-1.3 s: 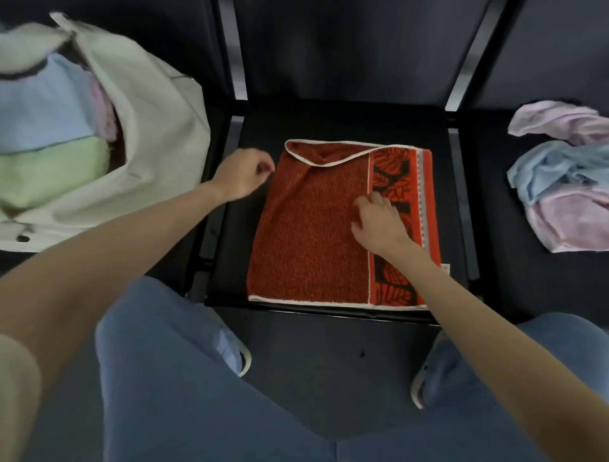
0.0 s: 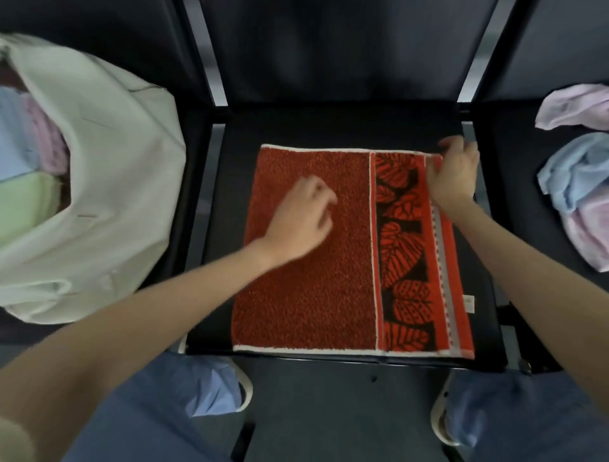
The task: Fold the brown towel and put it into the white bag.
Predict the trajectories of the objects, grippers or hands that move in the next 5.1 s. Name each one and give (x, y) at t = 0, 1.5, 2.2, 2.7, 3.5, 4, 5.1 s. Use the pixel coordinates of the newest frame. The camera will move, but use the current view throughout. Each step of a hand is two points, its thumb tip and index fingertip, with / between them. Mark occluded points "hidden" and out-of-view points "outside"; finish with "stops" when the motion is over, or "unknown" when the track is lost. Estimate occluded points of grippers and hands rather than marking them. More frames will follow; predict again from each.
brown towel: (350, 252) (315, 257) (305, 262) (314, 260) (317, 301) (315, 284) (318, 305)
left hand: (327, 214)/(332, 204) (291, 352)/(285, 344) (262, 318)/(254, 326) (260, 323)/(252, 337) (257, 323)/(275, 324) (290, 305)/(292, 277) (265, 284)/(262, 275)
right hand: (435, 162)/(441, 150) (325, 127)/(330, 129) (337, 225)/(334, 213) (341, 325)/(361, 323) (386, 331)/(372, 318) (348, 326)/(358, 286) (365, 277)/(366, 268)

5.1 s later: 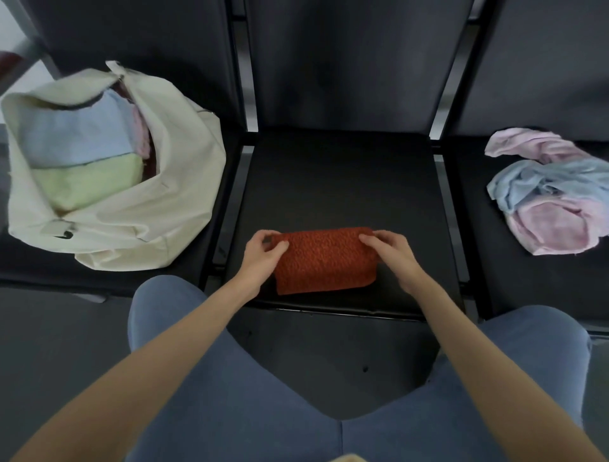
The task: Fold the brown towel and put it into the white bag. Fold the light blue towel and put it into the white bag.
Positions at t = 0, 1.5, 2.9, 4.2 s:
brown towel: (324, 259) (126, 155) (108, 170) hidden
light blue striped towel: (550, 181) hidden hidden (559, 196)
left hand: (287, 241)/(285, 235) (30, 141)/(8, 129) (75, 154)/(53, 133) (505, 194)/(514, 173)
right hand: (359, 237)/(360, 236) (115, 134)/(137, 101) (180, 156)/(174, 127) (576, 194)/(575, 194)

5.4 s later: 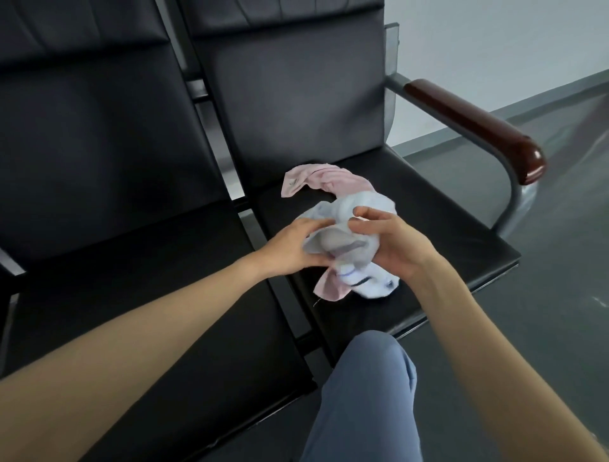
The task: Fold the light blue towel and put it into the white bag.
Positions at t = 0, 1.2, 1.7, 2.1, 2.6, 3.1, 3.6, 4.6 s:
light blue striped towel: (354, 240) (150, 337) (140, 358) (171, 348) (193, 364) (198, 357) (190, 356) (189, 363)
left hand: (336, 262)/(338, 230) (26, 423)/(36, 431) (20, 418)/(27, 420) (122, 326)/(107, 316) (172, 394)/(176, 385) (166, 340)/(158, 342) (169, 332)/(167, 325) (86, 381)/(98, 379)
right hand: (346, 229)/(353, 216) (182, 343)/(186, 348) (200, 383)/(182, 384) (218, 344)/(197, 357) (235, 373)/(221, 379) (231, 368)/(236, 367) (204, 354)/(200, 335) (221, 303)/(222, 294)

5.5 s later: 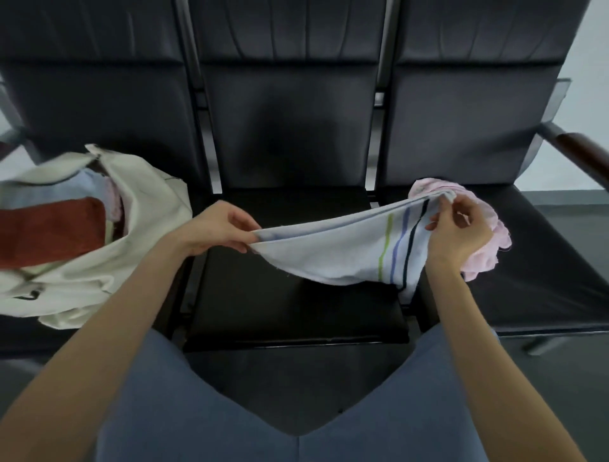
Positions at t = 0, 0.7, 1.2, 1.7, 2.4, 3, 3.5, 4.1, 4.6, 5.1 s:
light blue striped towel: (347, 246) (318, 219) (306, 151) (294, 240) (292, 255) (290, 254) (292, 254) (302, 254) (285, 256) (282, 269)
left hand: (259, 243)/(264, 237) (218, 127)/(218, 124) (204, 86)/(219, 79) (203, 272)/(219, 270) (331, 331)/(328, 312) (346, 312)/(342, 311) (342, 319)/(340, 318) (348, 312)/(339, 310) (279, 296)/(272, 295) (233, 311)/(230, 317)
right hand: (450, 195)/(448, 199) (452, 138)/(456, 144) (406, 104)/(416, 100) (356, 276)/(361, 272) (356, 319)/(357, 313) (355, 223)/(357, 227) (357, 222)/(365, 218) (372, 212)/(378, 209) (314, 187)/(306, 180) (270, 212)/(267, 213)

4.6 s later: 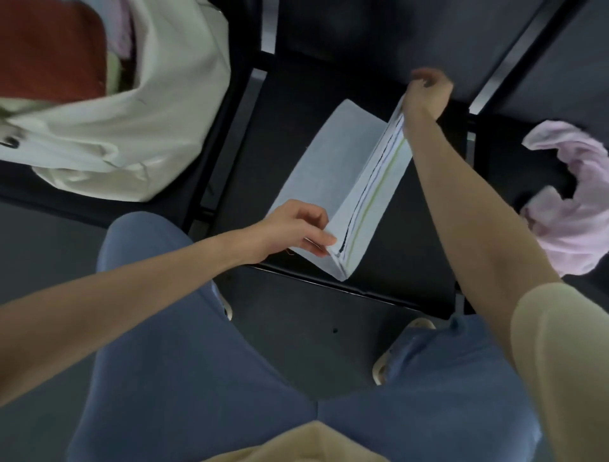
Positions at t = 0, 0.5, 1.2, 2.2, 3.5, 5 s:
light blue striped towel: (347, 186) (332, 195) (334, 191) (329, 203) (330, 234) (258, 152)
left hand: (332, 243)/(324, 240) (265, 231)/(259, 236) (270, 229)/(258, 233) (283, 200)/(292, 206) (289, 243)/(295, 238) (236, 170)/(250, 175)
right hand: (417, 91)/(411, 74) (336, 107)/(331, 107) (336, 255)/(355, 261) (361, 224)/(360, 224) (375, 245)/(371, 237) (268, 106)/(288, 102)

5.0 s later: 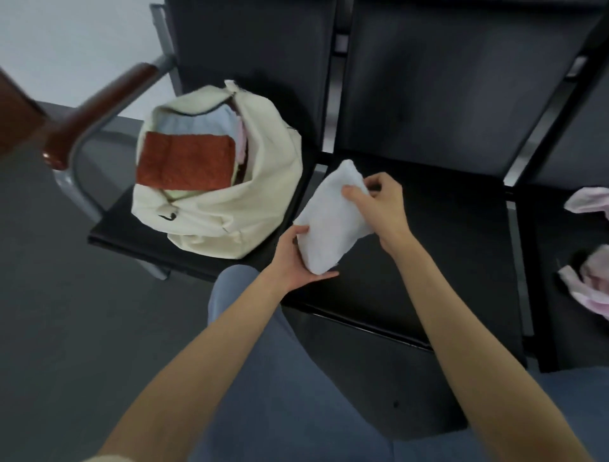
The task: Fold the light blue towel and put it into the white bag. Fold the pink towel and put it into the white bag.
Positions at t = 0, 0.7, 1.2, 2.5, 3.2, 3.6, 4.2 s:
light blue striped towel: (333, 217) (161, 92) (174, 100) hidden hidden hidden (266, 109)
pink towel: (592, 257) hidden hidden outside outside outside (546, 170)
left hand: (316, 230)/(323, 235) (171, 98)/(161, 84) (172, 104)/(163, 93) (535, 238)/(539, 218) outside outside (451, 127)/(451, 136)
right hand: (345, 186)/(357, 183) (247, 107)/(264, 97) (224, 124)/(240, 109) outside outside outside (608, 172)/(607, 170)

